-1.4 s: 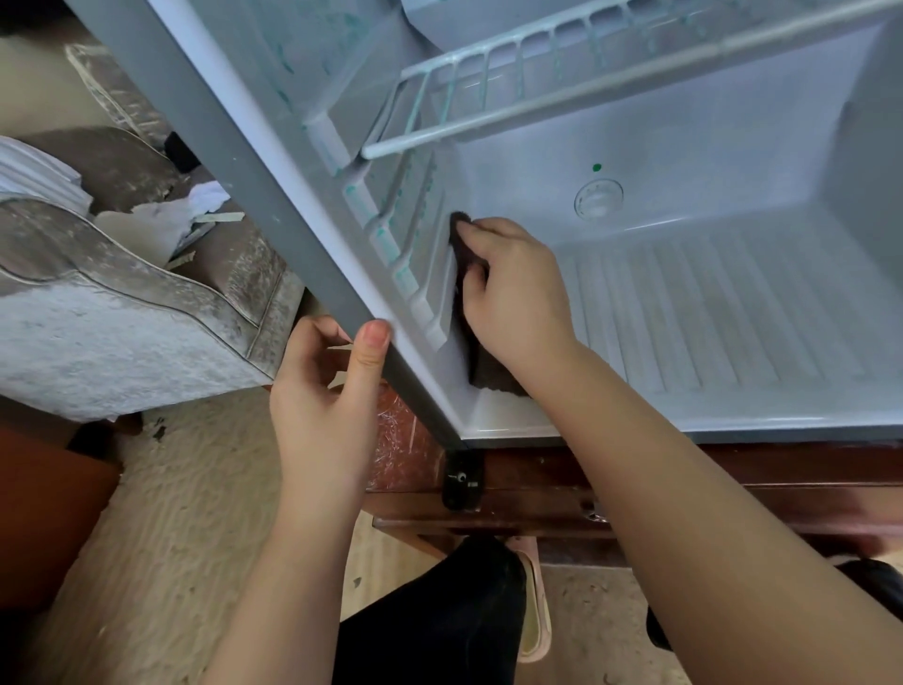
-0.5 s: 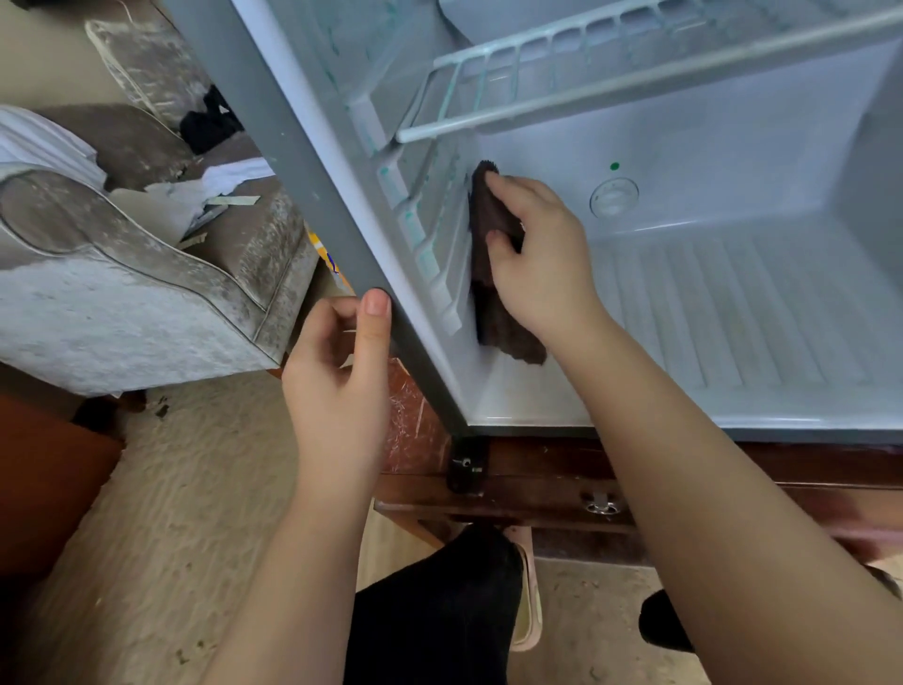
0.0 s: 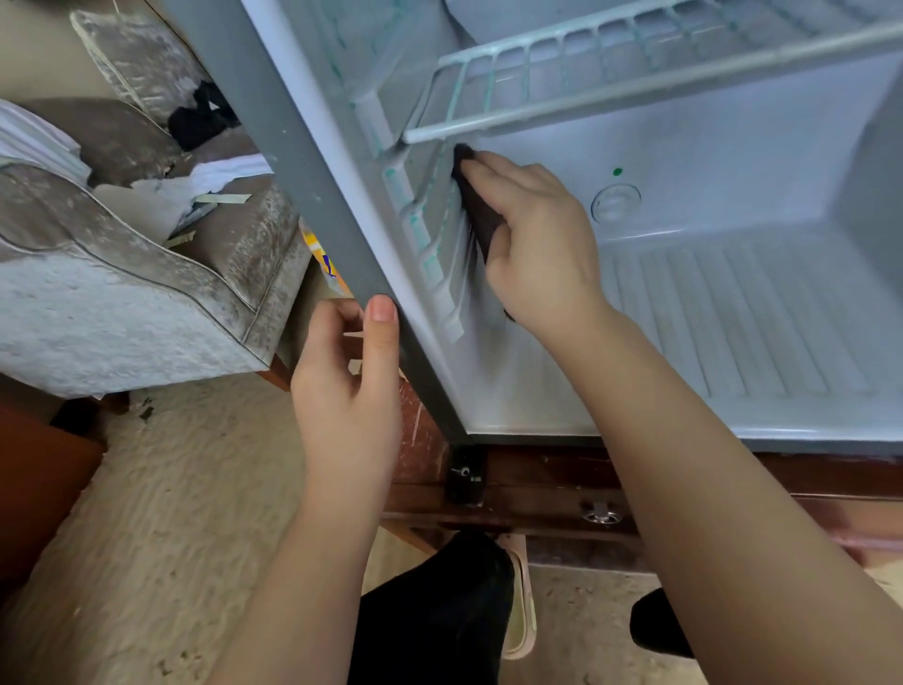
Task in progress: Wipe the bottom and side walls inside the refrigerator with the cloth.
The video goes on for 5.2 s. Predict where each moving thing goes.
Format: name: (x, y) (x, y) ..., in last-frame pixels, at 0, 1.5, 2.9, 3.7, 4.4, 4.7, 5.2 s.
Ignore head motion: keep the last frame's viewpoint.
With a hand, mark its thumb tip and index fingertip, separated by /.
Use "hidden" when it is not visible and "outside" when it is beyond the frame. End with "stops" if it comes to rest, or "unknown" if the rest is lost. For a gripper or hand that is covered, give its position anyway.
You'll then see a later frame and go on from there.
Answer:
dark brown cloth: (480, 219) (602, 416) (545, 338) (483, 154) (460, 250) (532, 389) (576, 372)
left hand: (374, 300)/(385, 334) (484, 361)/(499, 365) (375, 316)/(383, 316) (389, 284)/(363, 295) (315, 283)/(371, 283) (319, 315)/(358, 330) (531, 374)/(537, 379)
right hand: (508, 213)/(459, 155) (686, 368)/(639, 320) (538, 272)/(561, 241) (464, 167)/(449, 116) (451, 268)/(416, 217) (544, 304)/(519, 259) (629, 322)/(630, 274)

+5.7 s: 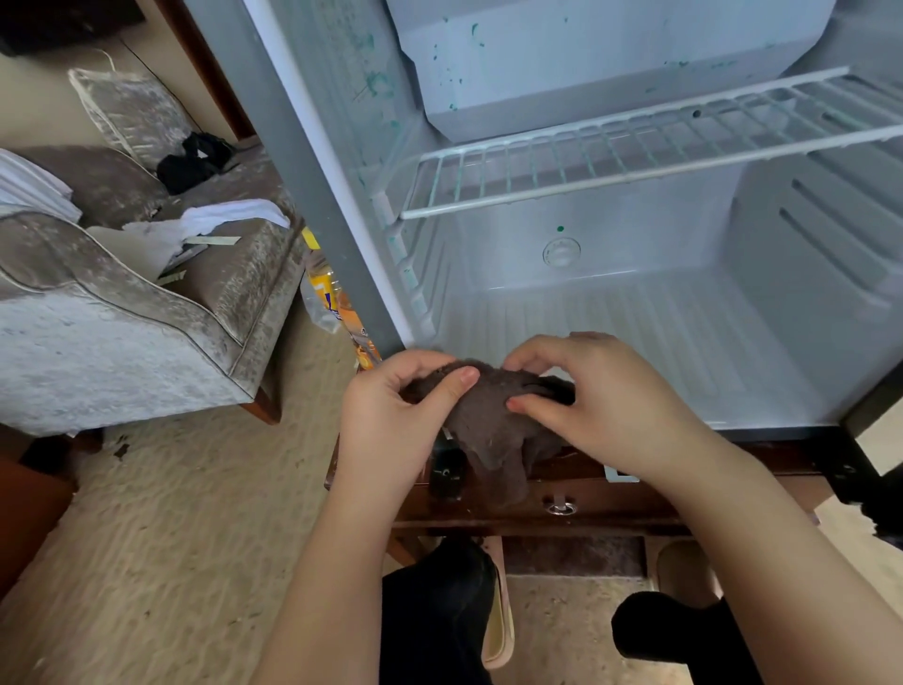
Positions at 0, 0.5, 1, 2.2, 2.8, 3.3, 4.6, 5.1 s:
dark brown cloth: (494, 421) (507, 442) (483, 325) (430, 264) (433, 250) (434, 355) (419, 347) (451, 388)
left hand: (474, 369)/(474, 361) (478, 363)/(479, 348) (373, 290)/(364, 318) (373, 297)/(360, 314) (342, 299)/(360, 329) (338, 297)/(363, 325) (346, 309)/(359, 328) (351, 311)/(366, 333)
right hand: (505, 397)/(498, 367) (477, 385)/(483, 352) (472, 216)/(480, 221) (426, 298)/(412, 230) (430, 297)/(408, 242) (448, 357)/(423, 325) (426, 302)/(410, 273) (470, 329)/(447, 305)

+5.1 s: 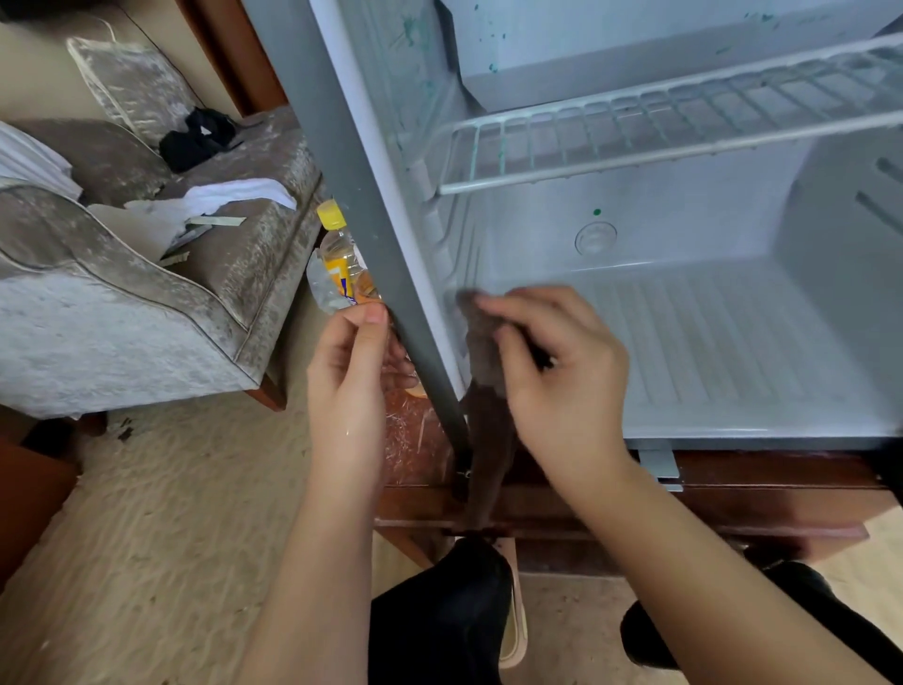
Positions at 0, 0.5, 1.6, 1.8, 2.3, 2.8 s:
dark brown cloth: (487, 388) (483, 397) (459, 334) (452, 309) (461, 319) (493, 344)
left hand: (376, 299)/(393, 325) (377, 304)/(392, 318) (371, 269)/(381, 292) (370, 272)/(383, 295) (371, 272)/(392, 293) (377, 277)/(392, 292)
right hand: (510, 322)/(485, 295) (490, 377)/(473, 358) (476, 279)/(458, 251) (471, 247)/(461, 208) (489, 289)/(469, 261) (492, 234)/(480, 199)

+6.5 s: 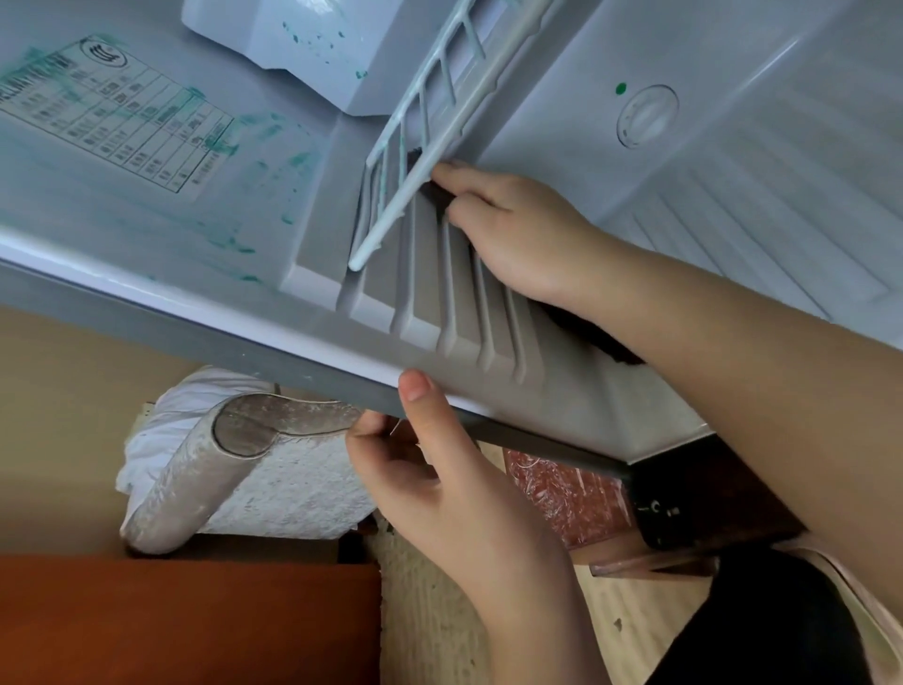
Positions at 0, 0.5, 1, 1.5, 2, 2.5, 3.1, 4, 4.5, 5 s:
dark brown cloth: (586, 328) (427, 323) (791, 362) (691, 301) (680, 460) (842, 593) (808, 316) (778, 171) (615, 344) (855, 517)
right hand: (451, 194)/(413, 150) (466, 336)/(393, 286) (801, 223)/(729, 196) (591, 256)/(554, 237) (730, 451)/(636, 449) (809, 548)/(730, 546) (756, 241)/(735, 174) (769, 173)/(767, 102) (611, 334)/(577, 322) outside/(800, 517)

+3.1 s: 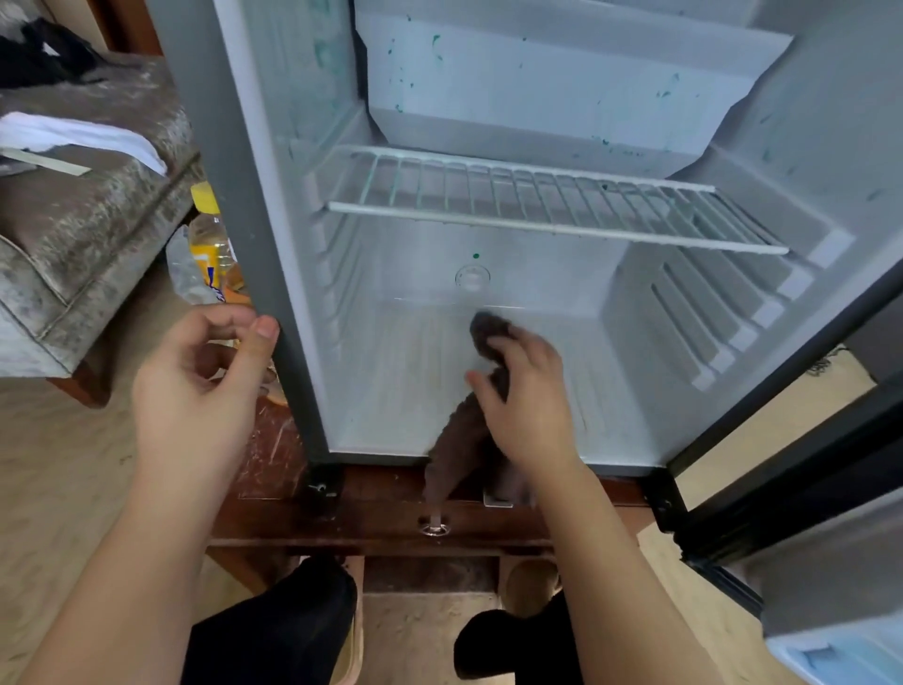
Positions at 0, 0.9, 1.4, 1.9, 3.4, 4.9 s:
dark brown cloth: (470, 417) (492, 351) (371, 375) (431, 507) (457, 640) (484, 445)
left hand: (268, 312)/(273, 313) (274, 311)/(263, 320) (268, 315)/(270, 324) (243, 333)/(260, 340) (289, 439)/(305, 443) (471, 394)/(475, 393)
right hand: (478, 371)/(490, 338) (494, 350)/(512, 321) (377, 368)/(362, 347) (445, 524)/(418, 495) (443, 617)/(435, 587) (505, 438)/(489, 387)

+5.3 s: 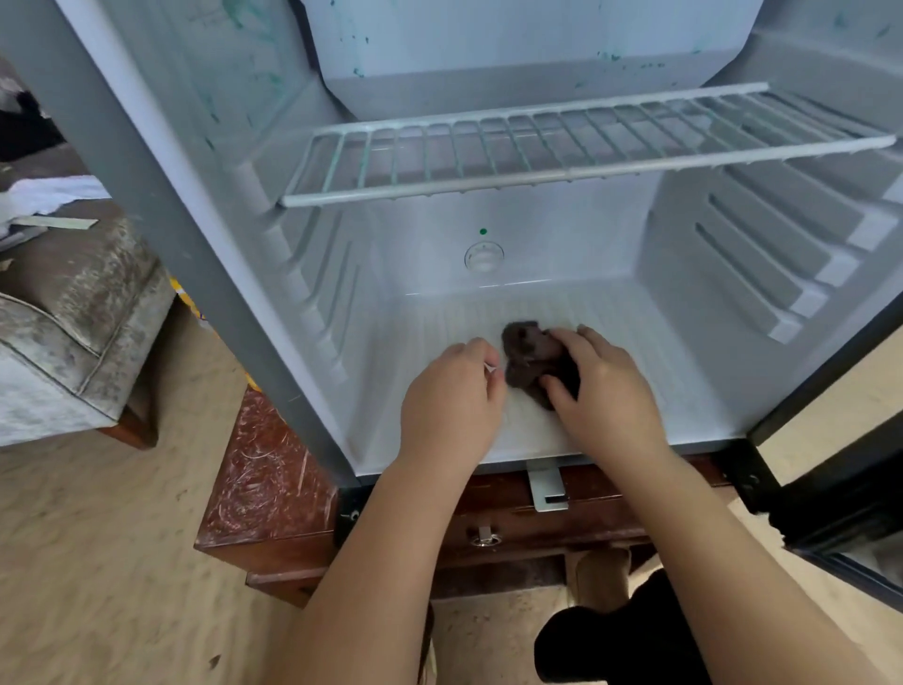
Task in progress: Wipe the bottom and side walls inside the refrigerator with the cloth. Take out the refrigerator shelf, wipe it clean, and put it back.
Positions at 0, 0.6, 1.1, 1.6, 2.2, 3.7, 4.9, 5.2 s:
dark brown cloth: (536, 362) (552, 364) (566, 367) stops
left hand: (494, 359)/(497, 352) (815, 177)/(770, 171) (778, 184)/(686, 92) (753, 186)/(704, 94) (760, 181)/(705, 89) (682, 229)/(626, 66) (532, 239)/(452, 127) (647, 243)/(567, 88)
right hand: (548, 378)/(555, 328) (859, 211)/(835, 154) outside outside outside outside outside outside

